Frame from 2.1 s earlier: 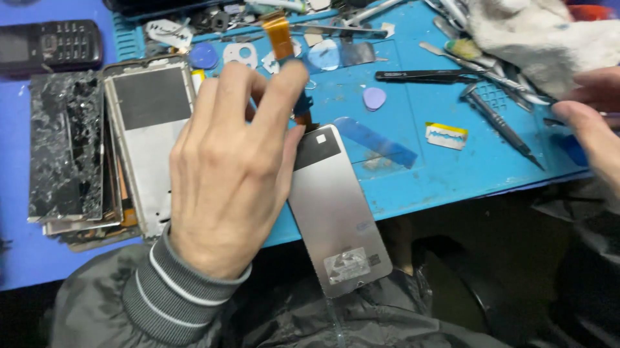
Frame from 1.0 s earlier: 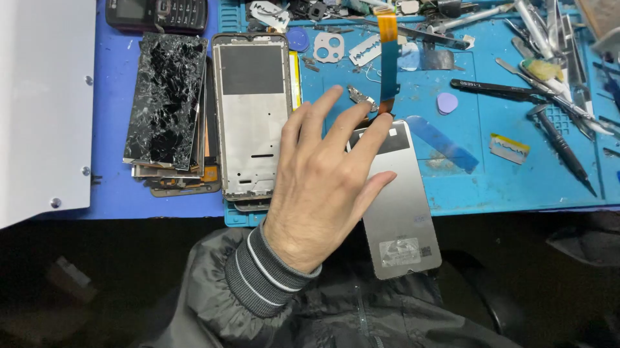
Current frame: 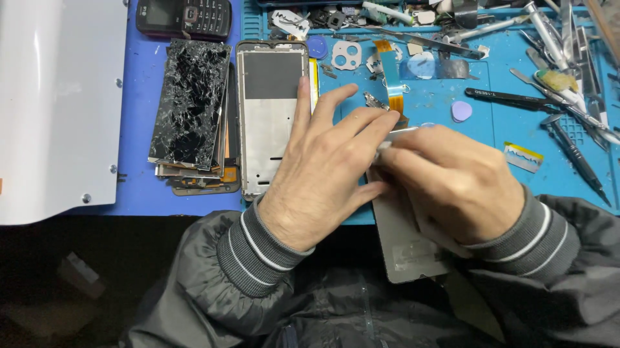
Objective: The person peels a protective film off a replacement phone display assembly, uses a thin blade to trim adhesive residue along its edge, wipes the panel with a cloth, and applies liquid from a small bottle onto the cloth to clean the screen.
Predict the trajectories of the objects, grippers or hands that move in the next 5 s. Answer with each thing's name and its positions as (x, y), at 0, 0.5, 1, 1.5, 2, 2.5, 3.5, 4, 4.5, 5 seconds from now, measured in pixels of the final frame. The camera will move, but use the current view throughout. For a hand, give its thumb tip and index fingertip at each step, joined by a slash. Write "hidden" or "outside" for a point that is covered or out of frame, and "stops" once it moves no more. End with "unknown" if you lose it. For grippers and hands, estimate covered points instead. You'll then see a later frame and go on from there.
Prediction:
phone display assembly with flex cable: (402, 209) (400, 209) (404, 206) (404, 212) (411, 207) (424, 205) (416, 203) (409, 207) stops
white cleaning cloth: (421, 215) (422, 219) (453, 218) (443, 228) (521, 202) outside hidden hidden hidden hidden
black curved tweezers: (511, 101) (511, 101) (511, 101) (511, 101) (511, 101) (511, 101) (511, 122) (487, 124) (487, 131) (487, 132)
left hand: (377, 185)/(393, 116) (384, 192)/(398, 116) (386, 193)/(400, 115) (382, 191)/(402, 117) (386, 200)/(398, 120) (415, 182)/(410, 111) (389, 118)/(401, 84) (395, 121)/(386, 46) (396, 122)/(384, 53) (396, 124)/(390, 52)
right hand: (394, 171)/(383, 151) (410, 179)/(384, 150) (432, 181)/(398, 147) (402, 185)/(379, 158) (511, 178)/(475, 134) unknown

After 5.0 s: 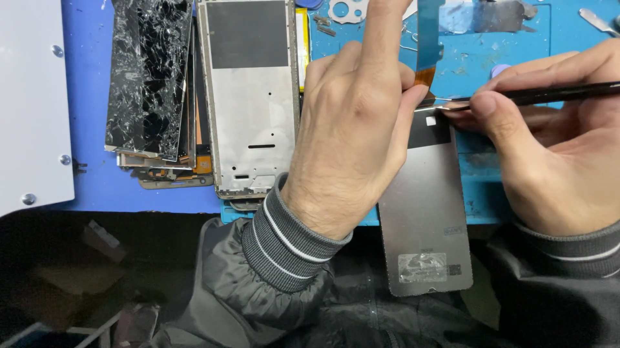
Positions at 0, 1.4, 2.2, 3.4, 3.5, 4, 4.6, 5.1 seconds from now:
black curved tweezers: (538, 96) (526, 95) (536, 94) (527, 95) (528, 95) (596, 112) (573, 131) (573, 131)
left hand: (410, 90)/outside (405, 96)/outside (404, 97)/outside (409, 95)/outside (409, 95)/outside (412, 99)/outside (427, 110)/outside (425, 91)/(405, 10)
right hand: (483, 92)/(528, 78) (475, 98)/(517, 86) (477, 95)/(522, 88) (471, 97)/(517, 88) (471, 96)/(518, 87) (550, 96)/(572, 67) outside outside

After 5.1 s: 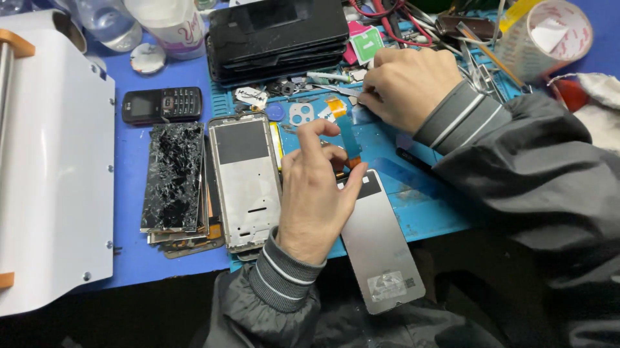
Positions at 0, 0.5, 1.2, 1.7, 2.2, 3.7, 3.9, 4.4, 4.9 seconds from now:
phone display assembly with flex cable: (374, 242) (376, 246) (380, 251) (382, 250) (379, 251) (378, 252) (377, 251) (375, 245) (378, 224)
metal scalpel: (339, 90) (410, 119) (514, 163) (464, 183) (423, 152) (412, 151) (415, 148) (415, 138) (426, 122)
left hand: (360, 170)/(334, 129) (362, 174)/(335, 122) (355, 174)/(328, 118) (356, 176)/(330, 121) (357, 179)/(330, 124) (357, 181)/(332, 125) (356, 181)/(333, 123) (358, 177)/(334, 113) (366, 172)/(340, 92)
right hand: (370, 94)/(383, 89) (415, 31)/(418, 37) (553, 180)/(528, 161) (433, 191)/(441, 173) (406, 155)/(413, 149) (399, 155)/(404, 148) (399, 154)/(404, 149) (397, 151)/(401, 144) (395, 159)/(398, 138)

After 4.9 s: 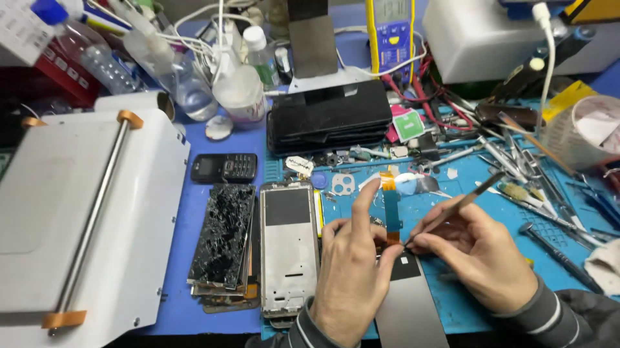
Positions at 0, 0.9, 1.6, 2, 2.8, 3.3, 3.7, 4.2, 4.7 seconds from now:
phone display assembly with flex cable: (407, 309) (407, 309) (407, 330) (408, 333) (406, 334) (404, 336) stops
metal scalpel: (455, 209) (462, 213) (464, 213) (462, 215) (458, 219) (454, 225) (454, 231) (457, 253) (456, 256)
left hand: (395, 252)/(372, 179) (398, 249)/(374, 177) (390, 249)/(363, 188) (388, 248)/(361, 193) (387, 252)/(362, 194) (384, 255)/(361, 195) (388, 262)/(365, 193) (383, 266)/(359, 190) (373, 255)/(354, 192)
right hand: (425, 241)/(428, 221) (423, 243)/(427, 228) (421, 245)/(433, 228) (418, 247)/(431, 229) (416, 253)/(428, 233) (406, 257)/(416, 237) (406, 261)/(413, 243) (403, 269)/(407, 253) (403, 270)/(404, 256)

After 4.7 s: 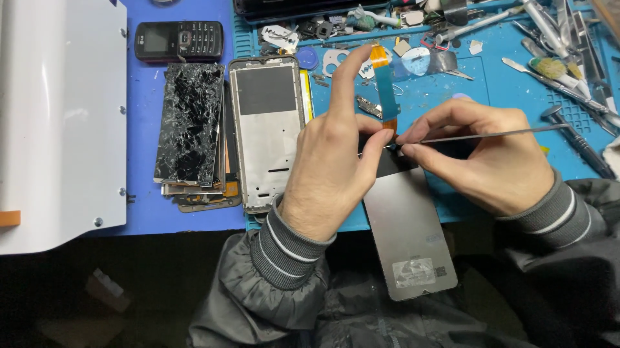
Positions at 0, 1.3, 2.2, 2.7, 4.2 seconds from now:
black curved tweezers: hidden (488, 149) (510, 119) (481, 117) (473, 132)
metal scalpel: (481, 135) (544, 159) hidden hidden hidden
right hand: (412, 155)/(415, 139) (577, 194)/(574, 179) (475, 131)/(484, 116) (441, 126)/(467, 112) (426, 142)/(454, 131)

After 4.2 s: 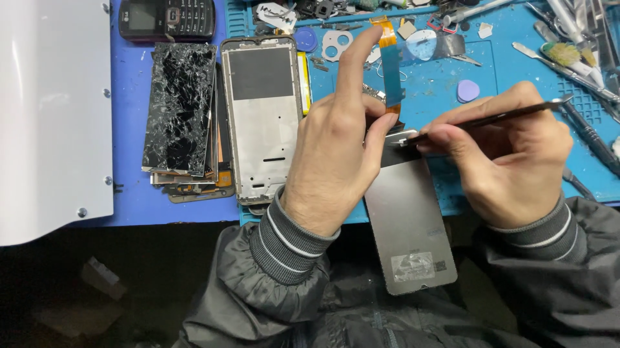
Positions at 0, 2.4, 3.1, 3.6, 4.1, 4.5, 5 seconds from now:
phone display assembly with flex cable: (409, 213) (421, 215) (415, 219) (419, 227) (406, 208) (427, 144) (420, 143)
black curved tweezers: (489, 119) outside outside outside stops
left hand: (385, 121)/(372, 29) (403, 136)/(378, 30) (398, 175)/(384, 79) (412, 209)/(398, 125) (404, 212)/(399, 160) (477, 164)/(378, 63) (459, 156)/(433, 91)
right hand: (435, 128)/(467, 117) outside unknown

